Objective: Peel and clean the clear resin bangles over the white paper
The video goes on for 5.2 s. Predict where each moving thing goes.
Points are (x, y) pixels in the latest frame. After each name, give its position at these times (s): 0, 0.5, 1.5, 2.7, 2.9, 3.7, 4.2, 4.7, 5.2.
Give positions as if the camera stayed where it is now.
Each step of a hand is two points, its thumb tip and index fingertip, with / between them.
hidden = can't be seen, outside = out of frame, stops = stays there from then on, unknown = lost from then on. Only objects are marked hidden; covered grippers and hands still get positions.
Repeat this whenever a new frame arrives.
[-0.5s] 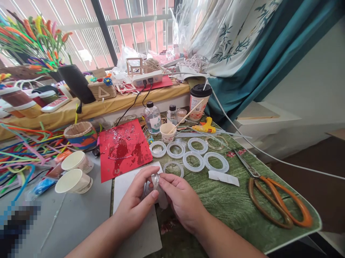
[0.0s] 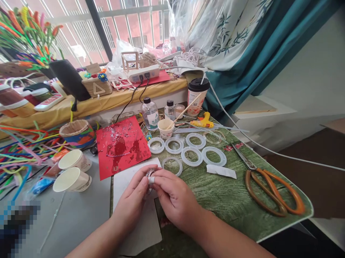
clear resin bangle: (150, 181) (152, 181) (151, 180) (150, 177) (156, 176) (151, 181) (148, 181) (150, 184) (154, 185)
white sandpaper strip: (152, 181) (154, 176) (149, 187) (149, 186) (158, 175) (153, 178) (146, 184) (151, 181) hidden
left hand: (149, 176)/(155, 168) (148, 175)/(155, 166) (146, 172)/(155, 170) (148, 176)/(155, 166) (158, 184)/(161, 166) (151, 182)/(155, 169) (151, 179)/(157, 170) (157, 186)/(156, 169) (159, 190)/(160, 169)
right hand: (154, 185)/(145, 192) (154, 178)/(150, 189) (151, 189)/(151, 203) (152, 189)/(149, 202) (156, 177)/(151, 187) (154, 181)/(153, 193) (150, 187)/(143, 197) (150, 188)/(150, 198) (152, 178)/(148, 184)

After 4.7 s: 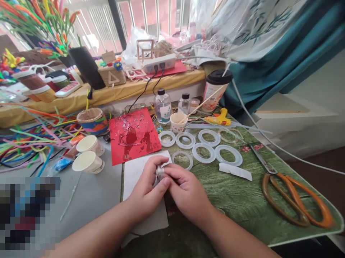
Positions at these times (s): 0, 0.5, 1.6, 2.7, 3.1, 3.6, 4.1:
left hand: (168, 177)/(167, 161) (170, 181)/(171, 161) (160, 165)/(168, 163) (158, 166)/(167, 161) (157, 164)/(167, 161) (161, 165)/(168, 159) (163, 168)/(171, 161)
right hand: (160, 178)/(160, 187) (163, 169)/(158, 175) (165, 175)/(161, 187) (163, 173)/(164, 188) (163, 177)/(162, 191) (166, 173)/(163, 186) (166, 174)/(161, 185)

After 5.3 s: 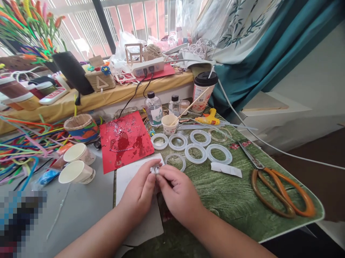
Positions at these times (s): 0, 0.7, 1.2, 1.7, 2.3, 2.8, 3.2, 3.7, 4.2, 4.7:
clear resin bangle: (155, 172) (155, 177) (154, 173) (155, 174) (152, 174) (152, 176) (148, 178) (157, 175) (150, 174) (151, 176)
white sandpaper strip: (156, 171) (157, 176) (155, 175) (155, 173) (150, 186) (149, 188) (147, 187) (150, 182) (153, 177) (150, 184)
left hand: (153, 172)/(159, 162) (160, 184)/(162, 163) (154, 173)/(159, 162) (157, 175)/(162, 167) (151, 168)/(158, 166) (149, 164)/(158, 171) (146, 161)/(156, 164) (161, 184)/(162, 162) (154, 173)/(157, 164) (150, 167)/(156, 164)
right hand: (157, 175)/(156, 187) (157, 181)/(160, 196) (157, 181)/(155, 194) (158, 179)/(157, 192) (154, 186)/(153, 201) (154, 191)/(149, 203) (152, 193)/(147, 205) (160, 170)/(156, 180) (154, 183)/(151, 196) (153, 188)/(149, 200)

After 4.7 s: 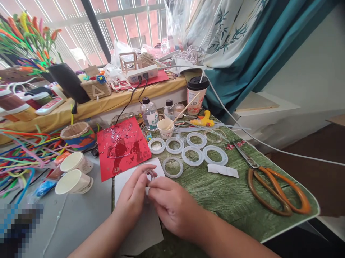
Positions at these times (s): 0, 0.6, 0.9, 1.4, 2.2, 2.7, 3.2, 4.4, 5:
clear resin bangle: (148, 182) (148, 187) (150, 190) (150, 187) (153, 182) (149, 178) (151, 186) (150, 186) (149, 188)
white sandpaper strip: (147, 191) (146, 189) (151, 179) (152, 177) (154, 175) (153, 177) (150, 179) (149, 182) (148, 186)
left hand: (146, 173)/(154, 169) (147, 170)/(156, 171) (146, 170)/(156, 173) (149, 173)/(158, 173) (153, 178)/(156, 166) (152, 177)/(153, 171) (147, 171)/(155, 169) (144, 173)/(158, 169) (147, 171)/(157, 176)
right hand: (151, 195)/(147, 207) (153, 191)/(150, 205) (155, 188)/(153, 202) (153, 191)/(148, 202) (155, 177)/(157, 189) (152, 189)/(151, 200) (153, 186)/(152, 201) (153, 187)/(151, 201) (152, 194)/(141, 201)

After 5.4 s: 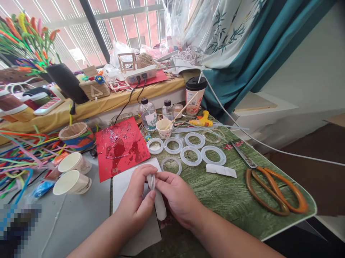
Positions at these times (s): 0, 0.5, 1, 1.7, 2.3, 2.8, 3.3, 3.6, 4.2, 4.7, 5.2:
clear resin bangle: (151, 184) (147, 184) (150, 182) (147, 182) (146, 182) (147, 180) (146, 181) (146, 182) (148, 185) (139, 182) (145, 181)
white sandpaper strip: (160, 204) (147, 186) (150, 180) (144, 190) (144, 189) (145, 183) (145, 184) (146, 183) (147, 182) (150, 179) (156, 172)
left hand: (154, 189)/(157, 172) (142, 177)/(151, 173) (145, 177)/(153, 173) (142, 168)/(151, 174) (143, 167)/(149, 173) (144, 169)/(151, 174) (144, 168)/(149, 172) (146, 173)/(152, 174) (146, 170)/(150, 173) (134, 161)/(141, 161) (144, 165)/(146, 162)
right hand: (149, 177)/(145, 183) (145, 191)/(143, 207) (151, 186)/(149, 201) (148, 198)/(143, 208) (148, 197)/(139, 205) (149, 191)/(142, 202) (147, 194)/(139, 201) (150, 192)/(143, 201) (150, 190)/(148, 203) (154, 184)/(152, 198) (158, 178)/(155, 189)

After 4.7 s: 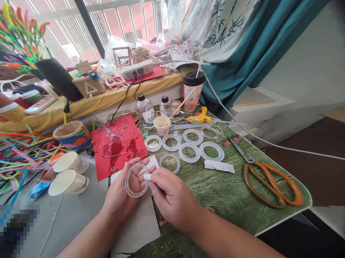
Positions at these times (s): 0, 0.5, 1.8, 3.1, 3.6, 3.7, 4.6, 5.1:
clear resin bangle: (137, 180) (144, 179) (154, 171) (146, 184) (148, 191) (142, 187) (143, 184) (145, 182)
white sandpaper strip: (148, 177) (154, 170) (164, 159) (153, 175) (162, 195) (158, 195) (158, 199) (159, 193)
left hand: (132, 159)/(139, 159) (142, 163)/(144, 160) (151, 177)/(149, 176) (156, 186)/(150, 172) (147, 177)/(149, 174) (143, 169)/(143, 173) (142, 166)/(139, 177) (143, 169)/(146, 166)
right hand: (152, 182)/(150, 196) (156, 175)/(154, 187) (167, 163)/(160, 168) (146, 176)/(148, 183) (150, 171)/(148, 188) (147, 176)/(149, 193) (145, 178)/(141, 188) (147, 174)/(144, 183)

